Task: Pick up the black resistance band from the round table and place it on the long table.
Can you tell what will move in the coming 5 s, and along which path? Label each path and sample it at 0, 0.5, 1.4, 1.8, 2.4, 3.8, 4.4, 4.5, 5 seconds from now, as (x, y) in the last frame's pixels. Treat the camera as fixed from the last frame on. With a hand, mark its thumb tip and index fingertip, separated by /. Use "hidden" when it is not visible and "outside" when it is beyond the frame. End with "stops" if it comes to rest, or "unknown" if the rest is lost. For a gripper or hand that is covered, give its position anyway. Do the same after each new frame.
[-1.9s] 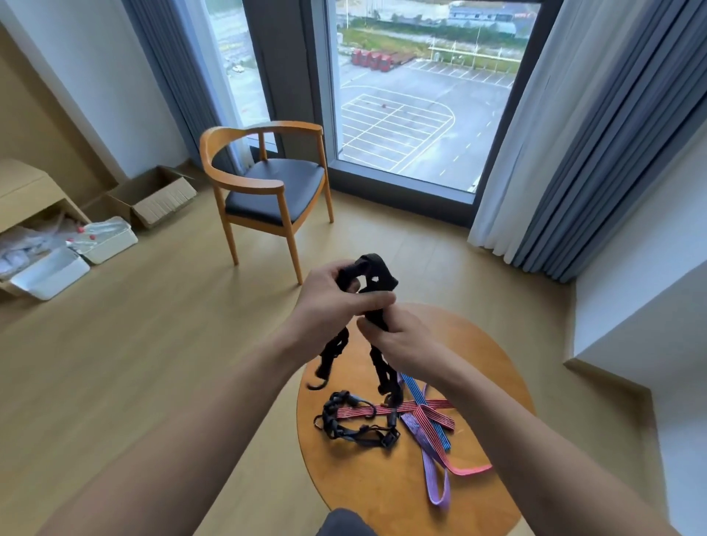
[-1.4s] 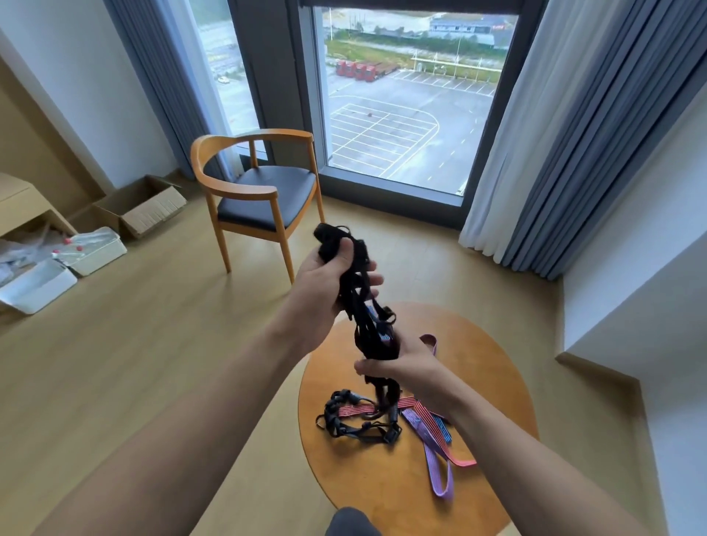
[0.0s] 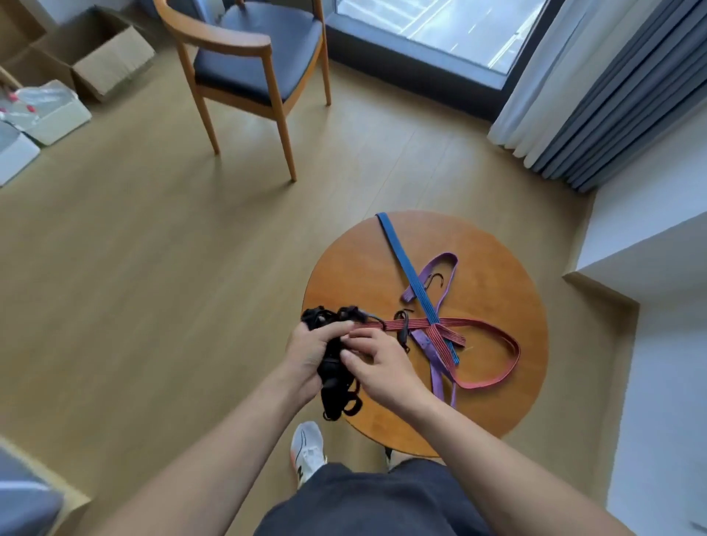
black resistance band bundle: (335, 370) (295, 386) (403, 248) outside hidden hidden hidden hidden hidden
black resistance band with hooks: (356, 316) (357, 337) (471, 271) outside outside outside outside outside outside
left hand: (354, 329)/(345, 328) (314, 355)/(289, 354) (421, 295)/(446, 235) outside unknown
right hand: (343, 349)/(338, 342) (375, 363)/(373, 353) (418, 332)/(441, 287) outside unknown

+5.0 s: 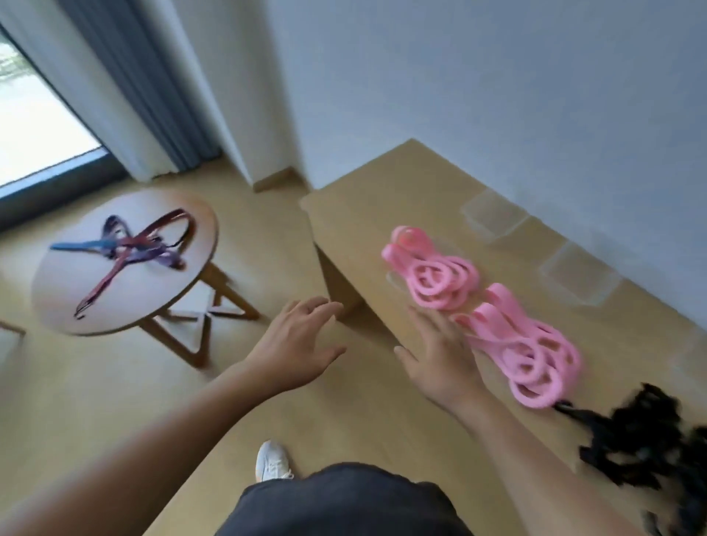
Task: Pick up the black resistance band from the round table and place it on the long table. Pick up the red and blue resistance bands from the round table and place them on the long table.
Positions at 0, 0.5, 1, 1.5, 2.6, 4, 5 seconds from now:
red striped resistance band: (141, 243) (141, 243) (141, 243) (141, 243) (122, 224) outside outside
blue striped resistance band: (94, 245) (94, 245) (94, 245) (94, 245) (94, 245) (94, 245) (94, 191)
left hand: (345, 343)/(339, 300) (79, 331)/(66, 306) (52, 268)/(38, 260) (112, 228)/(104, 238) (120, 230)/(119, 226) outside outside
right hand: (398, 347)/(409, 305) (141, 310)/(152, 275) (108, 253)/(113, 230) (142, 224)/(149, 215) (136, 218)/(135, 217) outside (39, 137)/(42, 140)

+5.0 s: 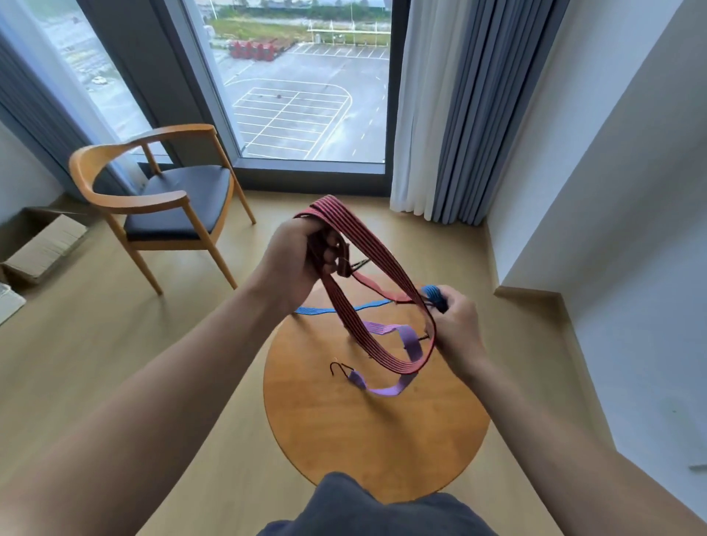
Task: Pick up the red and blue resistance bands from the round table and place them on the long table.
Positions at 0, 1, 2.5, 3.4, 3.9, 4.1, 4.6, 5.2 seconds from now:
red striped resistance band: (362, 282) (425, 256) (348, 304) (340, 266) (316, 336) (325, 351) (368, 363) (306, 424)
blue striped resistance band: (387, 301) (453, 220) (358, 378) stops
left hand: (330, 224)/(333, 234) (422, 214)/(432, 230) (338, 258)/(337, 262) (333, 228)/(336, 241) (320, 309)/(320, 292) (323, 325)/(316, 335) (392, 385)/(392, 370) (324, 409)/(308, 408)
right hand: (414, 296)/(415, 302) (465, 239)/(468, 242) (396, 303)/(394, 316) (404, 259)/(396, 219) (331, 294)/(328, 292) (341, 305)/(337, 296) (357, 306)/(348, 299) (370, 422)/(383, 385)

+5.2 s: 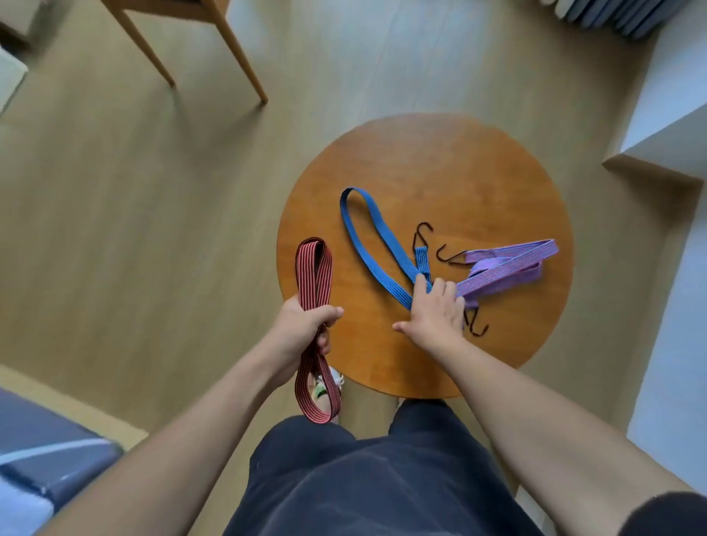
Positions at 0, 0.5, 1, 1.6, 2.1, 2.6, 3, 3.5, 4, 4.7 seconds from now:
red striped resistance band: (315, 326) (332, 287) (336, 268) hidden outside outside hidden hidden hidden outside
blue striped resistance band: (389, 256) (417, 252) (423, 289) (551, 505) outside outside outside outside outside outside
left hand: (340, 314)/(320, 310) (367, 269)/(353, 272) (425, 273)/(426, 234) unknown
right hand: (395, 320)/(423, 281) (438, 244)/(428, 232) (440, 184)/(413, 170) (452, 448)/(489, 378) outside outside outside outside outside outside

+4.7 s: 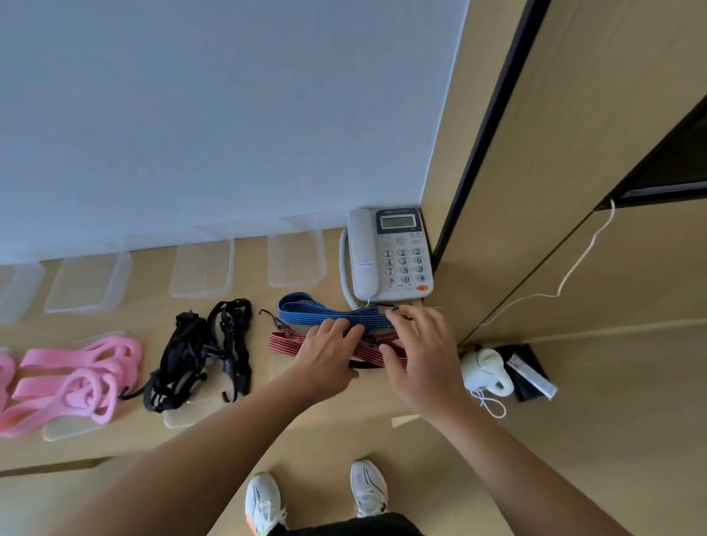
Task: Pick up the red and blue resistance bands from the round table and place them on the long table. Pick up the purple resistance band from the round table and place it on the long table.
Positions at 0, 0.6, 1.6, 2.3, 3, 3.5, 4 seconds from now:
red striped resistance band: (353, 351) (325, 370) stops
left hand: (359, 371)/(361, 326) (55, 486)/(33, 434) outside outside outside outside unknown
right hand: (388, 344)/(393, 314) (116, 444)/(111, 393) outside outside outside unknown

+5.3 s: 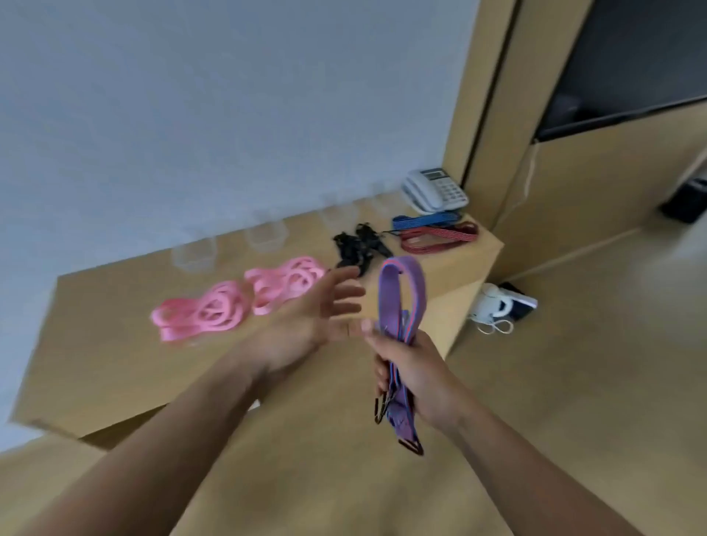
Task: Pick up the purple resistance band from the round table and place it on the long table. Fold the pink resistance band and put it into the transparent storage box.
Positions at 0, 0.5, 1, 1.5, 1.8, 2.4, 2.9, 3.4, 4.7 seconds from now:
purple resistance band: (400, 343) (493, 258) (446, 236) (430, 245) (428, 237) (428, 237) hidden hidden hidden
pink resistance band: (201, 312) (201, 312) (201, 312) (201, 312) (201, 312) (201, 312) (201, 312) (180, 294) outside
left hand: (383, 336)/(365, 276) (477, 266)/(474, 267) (424, 228)/(418, 226) (425, 226)/(404, 214) (412, 236)/(393, 226) (308, 338)/(277, 331) (195, 389)/(163, 385) (161, 303)/(139, 288) outside
right hand: (361, 330)/(371, 360) (490, 219)/(495, 215) (462, 200)/(468, 200) (456, 206)/(459, 193) (423, 222)/(417, 207) (330, 305)/(314, 285) (222, 316)/(225, 305) (166, 273)/(167, 268) outside

